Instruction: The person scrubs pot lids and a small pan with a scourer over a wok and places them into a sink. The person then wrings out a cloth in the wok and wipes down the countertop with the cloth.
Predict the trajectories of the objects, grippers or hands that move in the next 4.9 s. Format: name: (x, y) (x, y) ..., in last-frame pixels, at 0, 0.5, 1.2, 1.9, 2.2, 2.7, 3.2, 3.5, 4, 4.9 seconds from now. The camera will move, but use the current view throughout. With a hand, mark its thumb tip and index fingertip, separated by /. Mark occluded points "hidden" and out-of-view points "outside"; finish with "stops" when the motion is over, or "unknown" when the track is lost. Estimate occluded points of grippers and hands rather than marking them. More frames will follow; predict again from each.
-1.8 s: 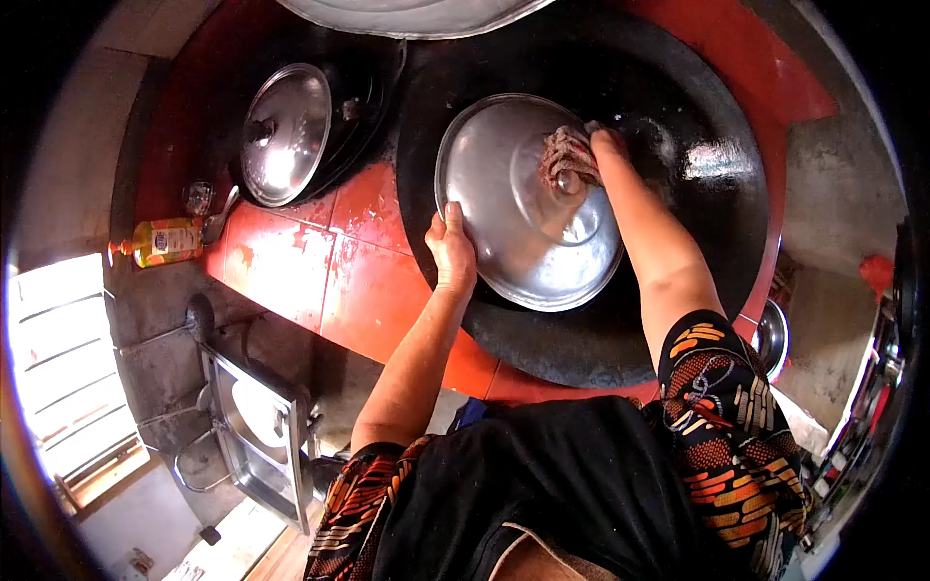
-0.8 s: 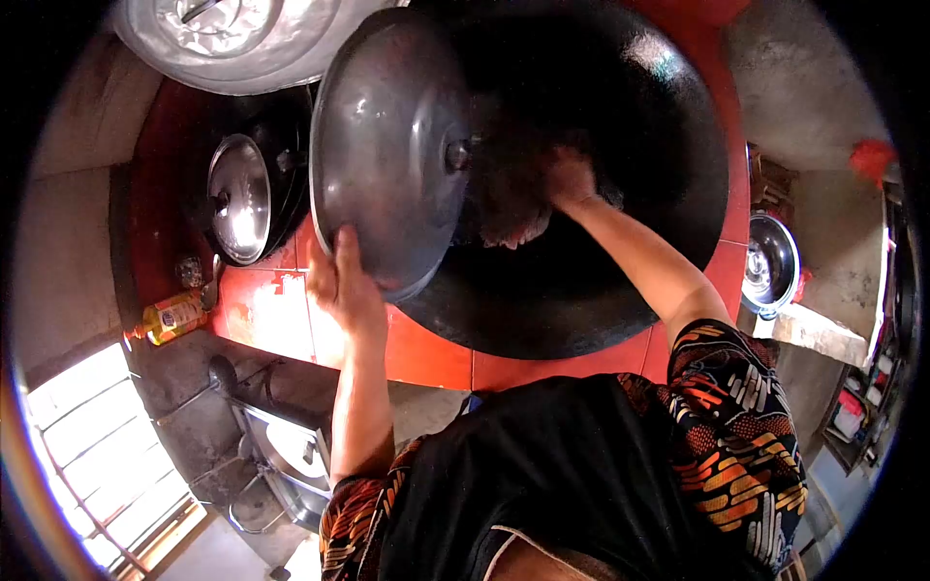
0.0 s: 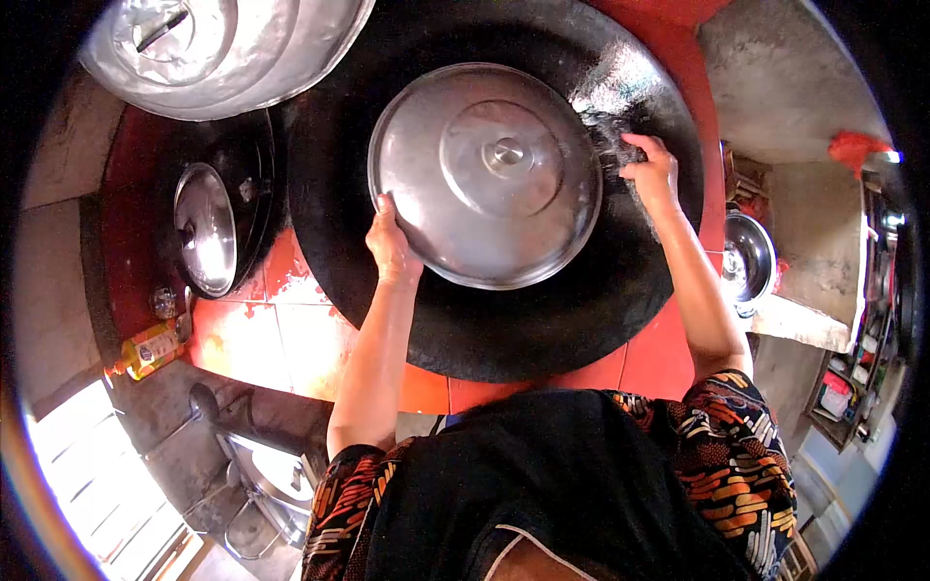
round steel pot lid with knob: (485, 176) (512, 157) (505, 176) (502, 178) (507, 180) (505, 179) (504, 180) (508, 177) (513, 170) (511, 166)
steel wool scourer: (618, 145) (544, 121) (543, 84) (515, 77) (541, 92) (587, 122) (491, 128) (434, 137) (433, 125) (431, 109)
left hand: (381, 195)/(399, 192) (529, 173)/(529, 142) (525, 180)/(522, 158) (524, 180)/(518, 160) (524, 176)/(517, 157) (524, 178)/(519, 158) (524, 179)/(517, 157) (451, 154)/(443, 135) (453, 112)/(453, 101) (467, 100)/(471, 90)
right hand: (627, 168)/(624, 136) (583, 147)/(569, 121) (575, 105)/(569, 94) (526, 90)/(540, 96) (537, 91)/(537, 82) (589, 112)/(594, 115) (442, 116)/(432, 102) (501, 184)/(494, 168) stops

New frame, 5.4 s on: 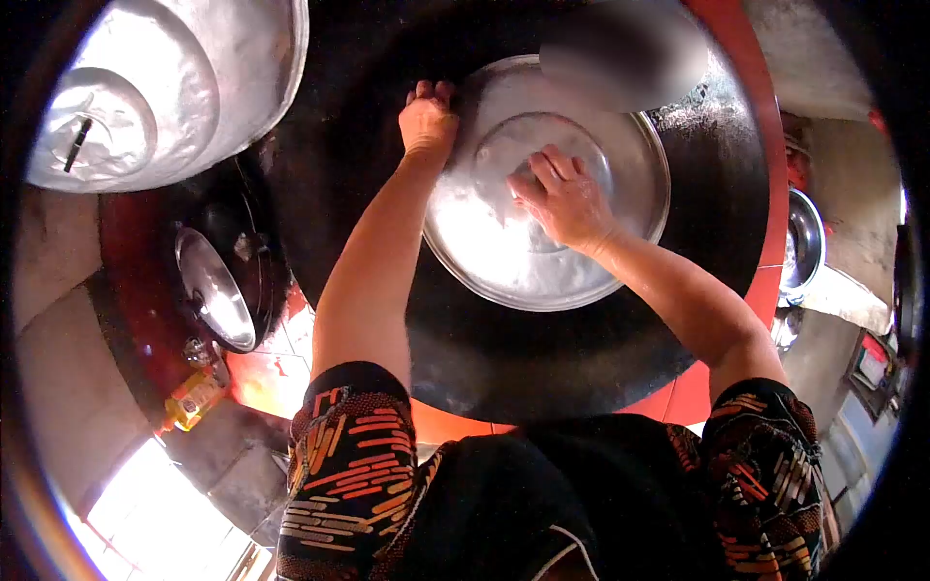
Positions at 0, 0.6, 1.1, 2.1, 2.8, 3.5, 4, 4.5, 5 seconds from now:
round steel pot lid with knob: (543, 183) (537, 197) (542, 205) (538, 197) (531, 193) (525, 197) (534, 195) stops
steel wool scourer: (440, 99) (461, 278) (584, 314) hidden (609, 182) (650, 147) (587, 138) (564, 224) (655, 165)
left hand: (444, 107)/(447, 92) (462, 265)/(447, 258) (572, 310)/(551, 316) (542, 176)/(534, 162) (549, 197)/(527, 164) (553, 206)/(531, 170) (554, 201)/(531, 165) (538, 182)/(544, 168) (555, 189)/(534, 167)
right hand: (525, 201)/(518, 179) (518, 209)/(510, 184) (526, 211)/(514, 190) (611, 147)/(603, 127) (597, 172)/(587, 152) (654, 182)/(652, 151) (597, 157)/(581, 140) (576, 253)/(555, 230) (659, 181)/(658, 156)

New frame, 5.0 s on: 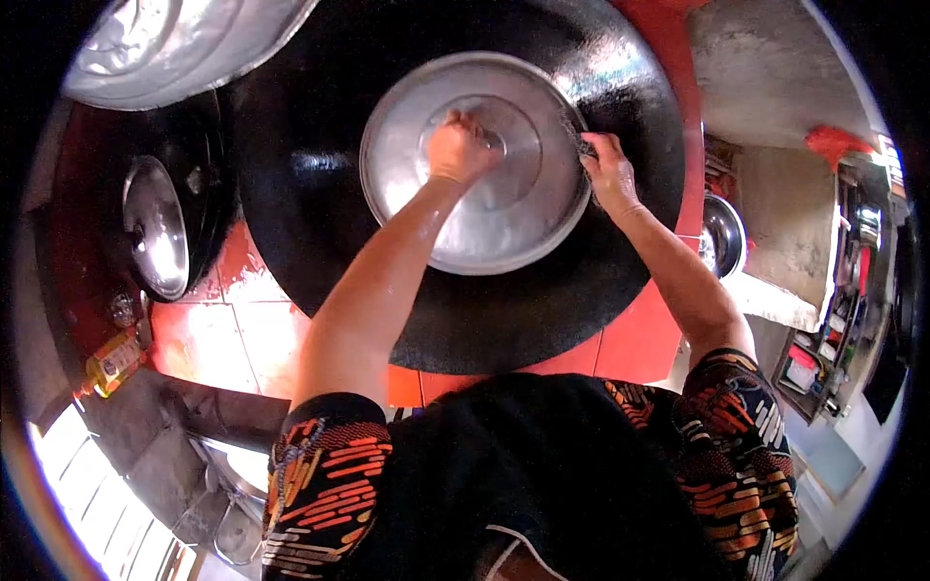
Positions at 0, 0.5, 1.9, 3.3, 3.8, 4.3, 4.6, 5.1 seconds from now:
round steel pot lid with knob: (475, 163) (414, 156) (329, 169) (352, 226) (357, 217) stops
steel wool scourer: (583, 142) (546, 173) (433, 177) (453, 184) (385, 114) (276, 174) (367, 84) (333, 104)
left hand: (493, 152)/(477, 133) (353, 170)/(354, 154) (333, 264)/(310, 251) (306, 290)/(281, 269) (315, 297)/(287, 273) (318, 295)/(293, 276) (317, 293)/(296, 279) (318, 288)/(296, 276)
right hand: (585, 156)/(586, 135) (552, 172)/(546, 155) (441, 178)/(436, 169) (451, 203)/(452, 198) (385, 133)/(380, 118) (277, 201)/(274, 192) (362, 105)/(368, 93) (332, 122)/(333, 108)

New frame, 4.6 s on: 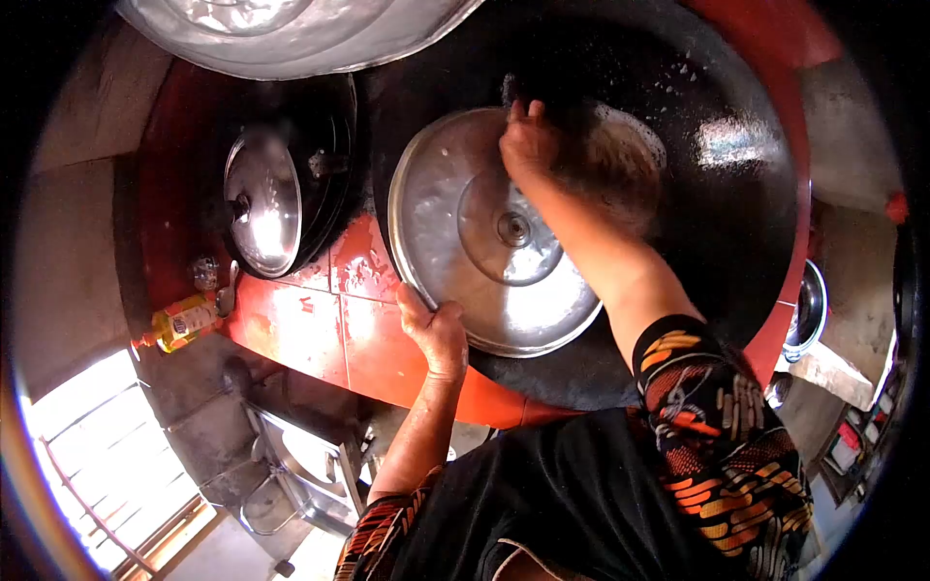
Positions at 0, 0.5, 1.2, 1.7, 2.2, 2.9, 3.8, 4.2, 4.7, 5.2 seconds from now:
round steel pot lid with knob: (501, 231) (500, 238) (505, 246) (496, 245) (501, 246) (499, 243) (464, 219) (535, 217) (611, 359) (629, 335)
pinkish-brown dishcloth: (618, 167) (618, 167) (618, 167) (618, 167) (618, 167) (618, 167) (602, 175) (620, 239) (739, 275) (687, 291)
steel wool scourer: (516, 102) (479, 115) (558, 162) (428, 169) (546, 285) (503, 287) hidden hidden hidden hidden
left hand: (448, 306)/(429, 288) (451, 301)/(430, 285) (448, 308)/(418, 279) (449, 302)/(415, 282) (444, 307)/(415, 280) (444, 309)/(411, 281) (413, 346)/(381, 322) (448, 307)/(449, 278) (590, 322)/(610, 317) (572, 338)/(588, 338)
right hand: (510, 122)/(515, 111) (476, 133)/(478, 119) (563, 186)/(557, 174) (434, 193)/(427, 181) (554, 299)/(547, 278) (519, 297)/(504, 282) (593, 185)/(595, 160) (634, 214)/(631, 197) (658, 379)/(671, 376) (706, 174)/(745, 178)

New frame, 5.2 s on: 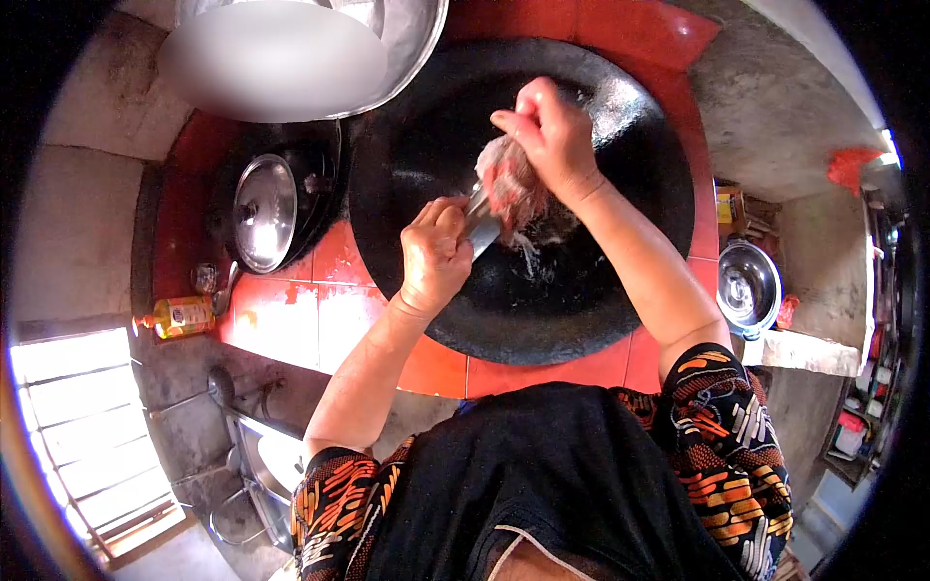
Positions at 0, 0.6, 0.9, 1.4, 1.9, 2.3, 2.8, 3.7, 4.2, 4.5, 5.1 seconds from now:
round steel pot lid with knob: (484, 218) (518, 194) (505, 179) (489, 201) (470, 196) (423, 200) (378, 189) (474, 165) (470, 181) (482, 167) (459, 206)
pinkish-brown dishcloth: (511, 182) (578, 134) (546, 136) (554, 128) (520, 115) (513, 126) (512, 206) (533, 199) stops
steel wool scourer: hidden hidden hidden hidden hidden hidden hidden (578, 91) (454, 120) (499, 82) (509, 82)
left hand: (456, 237)/(459, 225) (441, 269)/(436, 264) (464, 206)/(475, 186) (415, 283)/(407, 262) (420, 223)/(424, 206) (359, 303)/(348, 279) (338, 288)/(314, 256) (409, 220)/(404, 193) (422, 210)/(432, 177) (434, 208)/(442, 176) (425, 200)/(432, 167)
right hand: (497, 114)/(525, 110) (575, 102)/(581, 107) (532, 86)/(553, 83) (543, 116)/(548, 108) (512, 59)/(532, 58) (521, 99)/(505, 108) (533, 211)/(537, 197) (576, 119)/(575, 70) (485, 120)/(464, 92) (512, 91)/(502, 73) (442, 141)/(443, 114)

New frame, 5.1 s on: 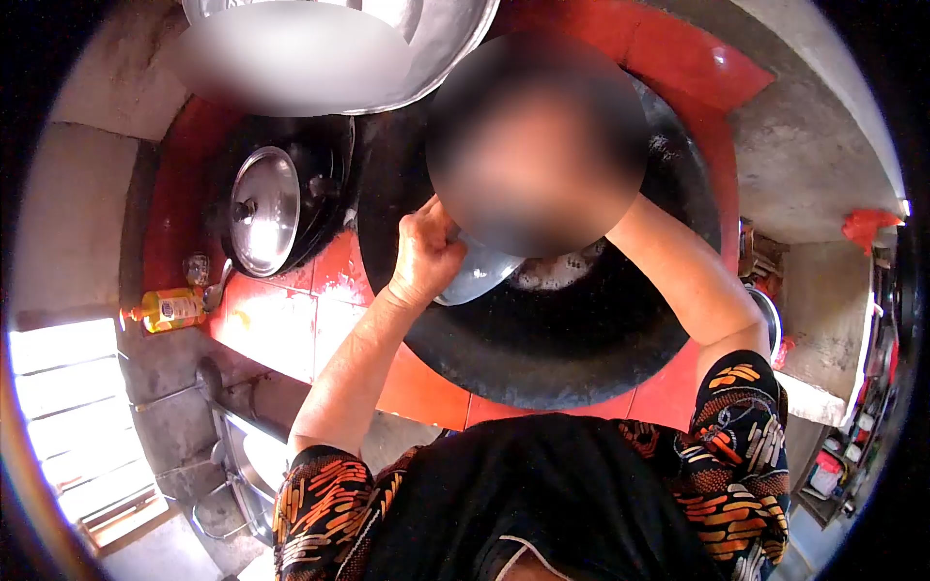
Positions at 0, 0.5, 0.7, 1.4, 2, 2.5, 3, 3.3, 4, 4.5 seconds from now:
round steel pot lid with knob: (490, 254) (514, 213) (511, 235) (507, 221) (528, 227) (525, 226) (516, 221) (517, 219) (508, 225) (523, 211)
steel wool scourer: (569, 120) (575, 120) (511, 167) (561, 134) (579, 149) (556, 177) (535, 171) (521, 168) (482, 160) (519, 155)
left hand: (452, 242)/(464, 205) (438, 246)/(450, 220) (477, 226)/(478, 212) (458, 232)/(462, 213) (484, 233)/(490, 214) (471, 235)/(478, 213) (463, 224)/(466, 206) (474, 218)/(476, 200) (466, 211)/(474, 193) (486, 224)/(500, 190)
right hand: (484, 183)/(490, 152) (567, 119)/(568, 110) (526, 177)/(527, 150) (541, 136)/(537, 128) (575, 137)/(570, 131) (553, 100)/(549, 97) (502, 106)/(534, 107) (486, 147)/(519, 134) (493, 168)/(501, 153) (523, 158)/(523, 147)

